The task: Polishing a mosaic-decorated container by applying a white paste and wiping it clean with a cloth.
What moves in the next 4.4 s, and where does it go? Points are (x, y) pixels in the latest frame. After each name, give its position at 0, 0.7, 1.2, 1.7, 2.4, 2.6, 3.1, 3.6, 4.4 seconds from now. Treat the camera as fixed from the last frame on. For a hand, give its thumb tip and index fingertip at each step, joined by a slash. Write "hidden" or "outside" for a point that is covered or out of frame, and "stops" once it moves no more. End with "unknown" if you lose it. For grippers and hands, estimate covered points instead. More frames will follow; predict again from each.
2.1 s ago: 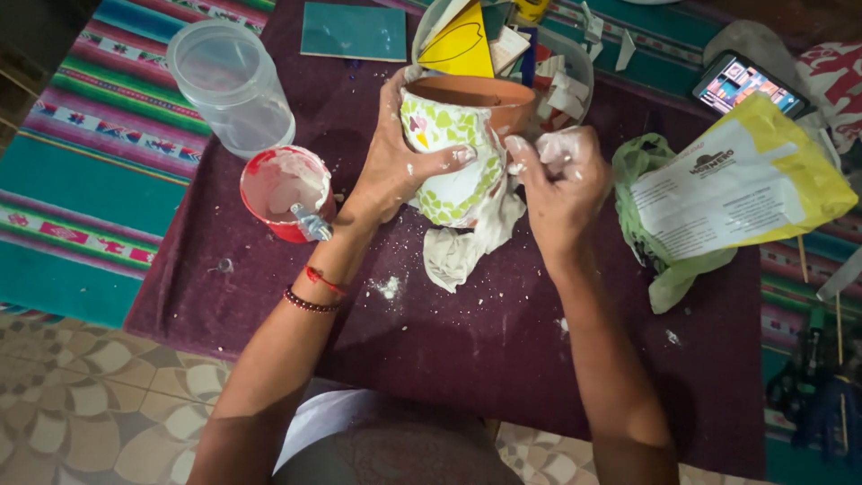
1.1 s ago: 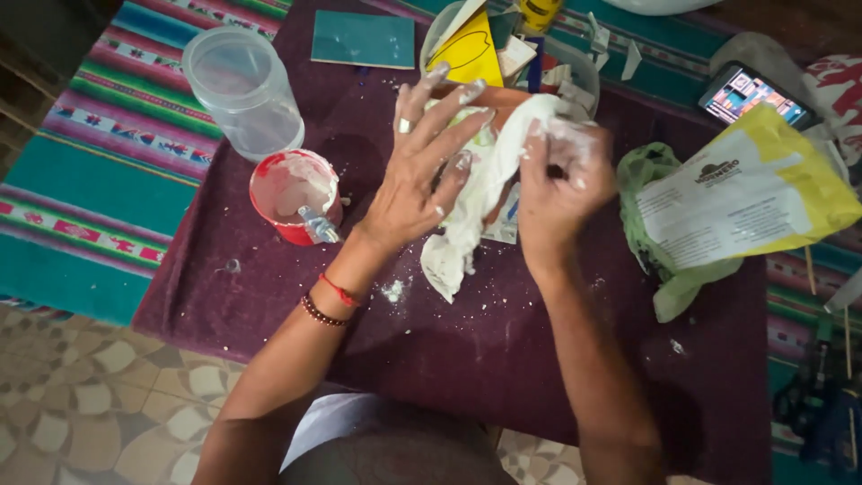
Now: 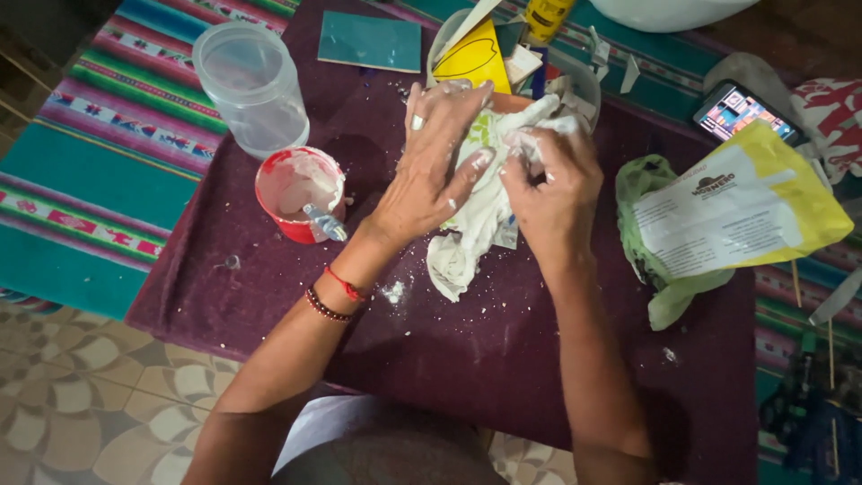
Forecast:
terracotta pot with green mosaic: (480, 148) (475, 150) (467, 148) (469, 143) (471, 152) (473, 150) (481, 154) (487, 158) (495, 158)
white cloth: (482, 205) (477, 210) (472, 210) (470, 210) (488, 211) (482, 209) (486, 227) (484, 238) (485, 245)
left hand: (484, 155)/(490, 88) (480, 150)/(478, 78) (481, 150)/(468, 68) (485, 152)/(458, 65) (486, 152)/(455, 63) (487, 150)/(456, 63) (485, 151)/(464, 70) (485, 150)/(480, 79) (488, 148)/(477, 78)
right hand: (518, 145)/(521, 136) (497, 125)/(495, 118) (496, 124)/(500, 119) (489, 117)/(490, 105) (513, 121)/(520, 108) (505, 125)/(493, 112) (520, 149)/(507, 139) (517, 184)/(517, 166) (518, 177)/(521, 165)

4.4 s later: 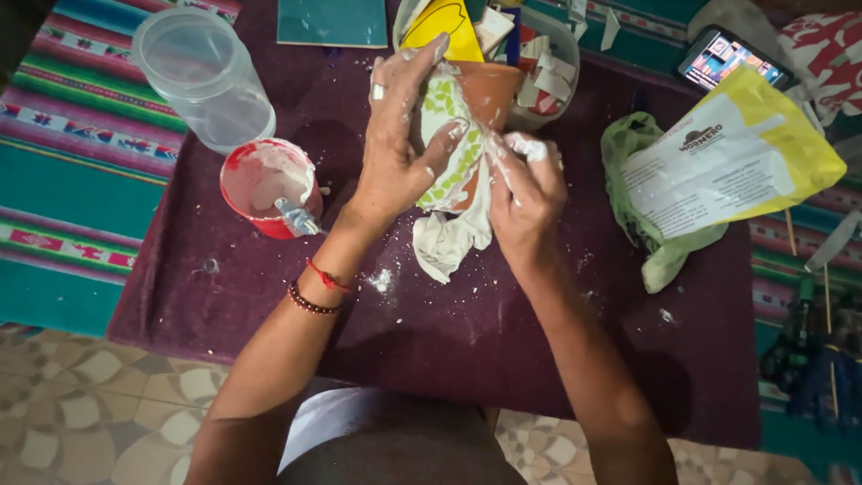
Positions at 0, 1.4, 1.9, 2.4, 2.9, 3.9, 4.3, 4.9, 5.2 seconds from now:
terracotta pot with green mosaic: (465, 132) (462, 132) (462, 130) (461, 138) (459, 145) (444, 135) (436, 131) (446, 130) (448, 131)
white cloth: (466, 225) (464, 225) (453, 229) (453, 232) (455, 236) (463, 166) (465, 159) (472, 186) (481, 205)
left hand: (457, 122)/(436, 46) (456, 122)/(440, 48) (453, 126)/(455, 52) (456, 95)/(465, 70) (468, 96)/(475, 84) (473, 203)/(454, 139) (457, 183)/(449, 152) (454, 168)/(457, 171) (455, 167)/(448, 172)
right hand: (495, 150)/(496, 137) (496, 155)/(495, 153) (475, 188)/(477, 180) (482, 202)/(479, 191) (479, 212)/(485, 196) (513, 119)/(530, 126) (517, 143)/(508, 126) (467, 191)/(485, 178) (499, 211)/(511, 179)

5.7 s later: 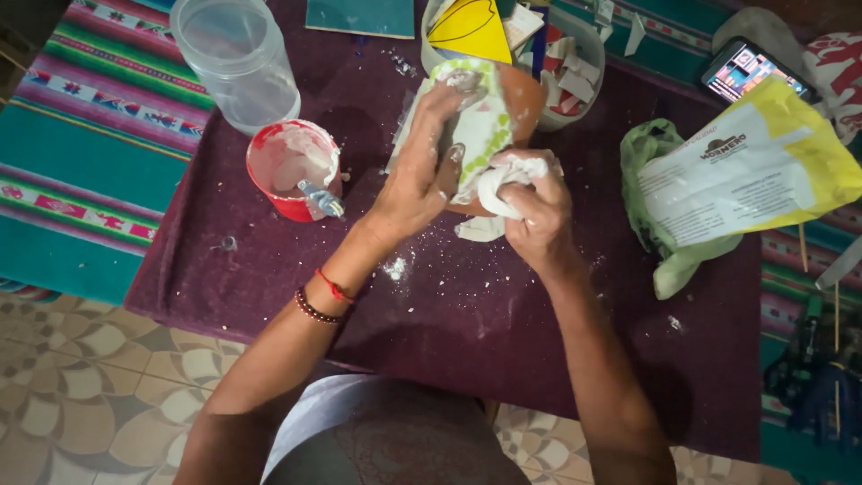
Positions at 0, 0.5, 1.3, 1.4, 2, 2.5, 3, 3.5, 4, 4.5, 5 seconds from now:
white cloth: (506, 185) (501, 204) (518, 171) (519, 169) (511, 176) (506, 202) (511, 191) (504, 197) (516, 179) (515, 181) (517, 173)
left hand: (457, 152)/(473, 97) (457, 153)/(476, 104) (455, 151)/(488, 124) (451, 152)/(489, 126) (443, 162)/(489, 128) (437, 164)/(488, 128) (438, 162)/(490, 129) (440, 165)/(488, 132) (449, 158)/(490, 132) (442, 162)/(490, 132) (439, 165)/(491, 132)
right hand: (492, 179)/(503, 194) (505, 202)/(497, 202) (512, 168)/(517, 183) (521, 171)/(520, 185) (496, 171)/(510, 186) (501, 190)/(509, 211) (504, 182)/(513, 203) (506, 188)/(514, 204) (501, 171)/(521, 181) (499, 171)/(526, 186) (510, 167)/(518, 183)

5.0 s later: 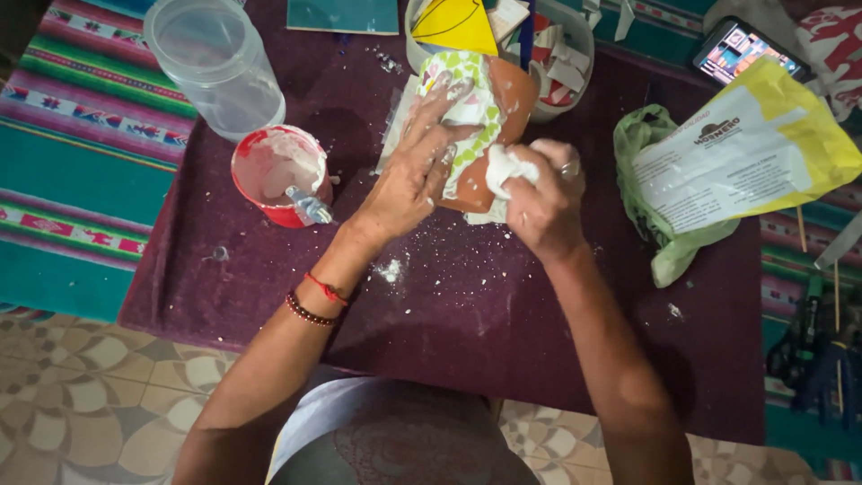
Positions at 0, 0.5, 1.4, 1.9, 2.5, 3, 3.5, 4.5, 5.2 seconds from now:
white cloth: (509, 170) (536, 134) (549, 155) (528, 120) (551, 120) (535, 137) (528, 157) (506, 178) (492, 167)
right hand: (502, 164)/(511, 180) (532, 145)/(527, 137) (515, 152)/(551, 128) (530, 126)/(516, 126) (548, 122)/(539, 130) (538, 139)/(526, 153) (535, 160)/(520, 176) (482, 182)/(498, 192) (474, 175)/(489, 184)

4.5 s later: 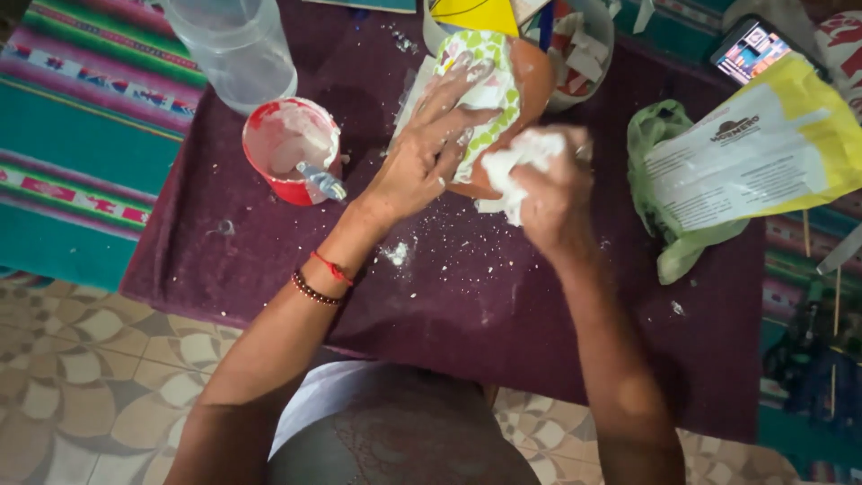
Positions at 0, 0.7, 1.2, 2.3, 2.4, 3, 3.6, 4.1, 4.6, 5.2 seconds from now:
white cloth: (519, 164) (505, 153) (520, 137) (533, 151) (501, 181) (496, 182) (478, 198) (497, 189) (507, 182) (531, 183)
left hand: (445, 145)/(498, 114) (450, 140)/(494, 112) (454, 136)/(492, 114) (462, 138)/(494, 113) (464, 135)/(494, 112) (464, 135)/(496, 113) (459, 133)/(493, 112) (460, 136)/(492, 112) (471, 134)/(482, 83) (492, 214)/(409, 70)
right hand: (495, 168)/(510, 178) (486, 160)/(501, 170) (510, 136)/(515, 149) (533, 159)/(537, 160) (492, 174)/(500, 183) (487, 182)/(497, 192) (460, 201)/(483, 202) (500, 196)/(504, 198) (470, 198)/(509, 183) (498, 185)/(537, 162)

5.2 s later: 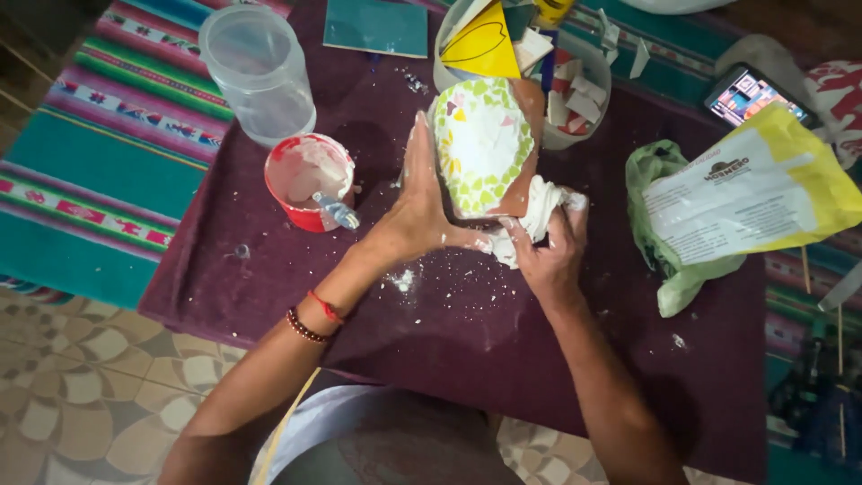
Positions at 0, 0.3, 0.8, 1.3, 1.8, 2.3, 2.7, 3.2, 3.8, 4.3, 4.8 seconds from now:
white cloth: (533, 216) (536, 209) (525, 207) (526, 216) (512, 229) (497, 227) (509, 237) (507, 236) (509, 236) (501, 226) (491, 218)
left hand: (495, 244)/(421, 110) (484, 232)/(432, 108) (473, 217)/(412, 108) (471, 218)/(460, 131) (483, 214)/(487, 142) (474, 213)/(490, 142) (479, 213)/(490, 143) (480, 216)/(489, 144) (483, 215)/(491, 144) (475, 219)/(490, 145) (459, 213)/(491, 144)
right hand: (502, 216)/(539, 196) (509, 216)/(547, 178) (495, 226)/(540, 172) (497, 215)/(531, 189) (516, 219)/(523, 245) (483, 225)/(502, 228) (520, 233)/(531, 247) (518, 228)/(524, 234) (508, 223)/(522, 243) (503, 222)/(512, 241) (488, 213)/(500, 231)

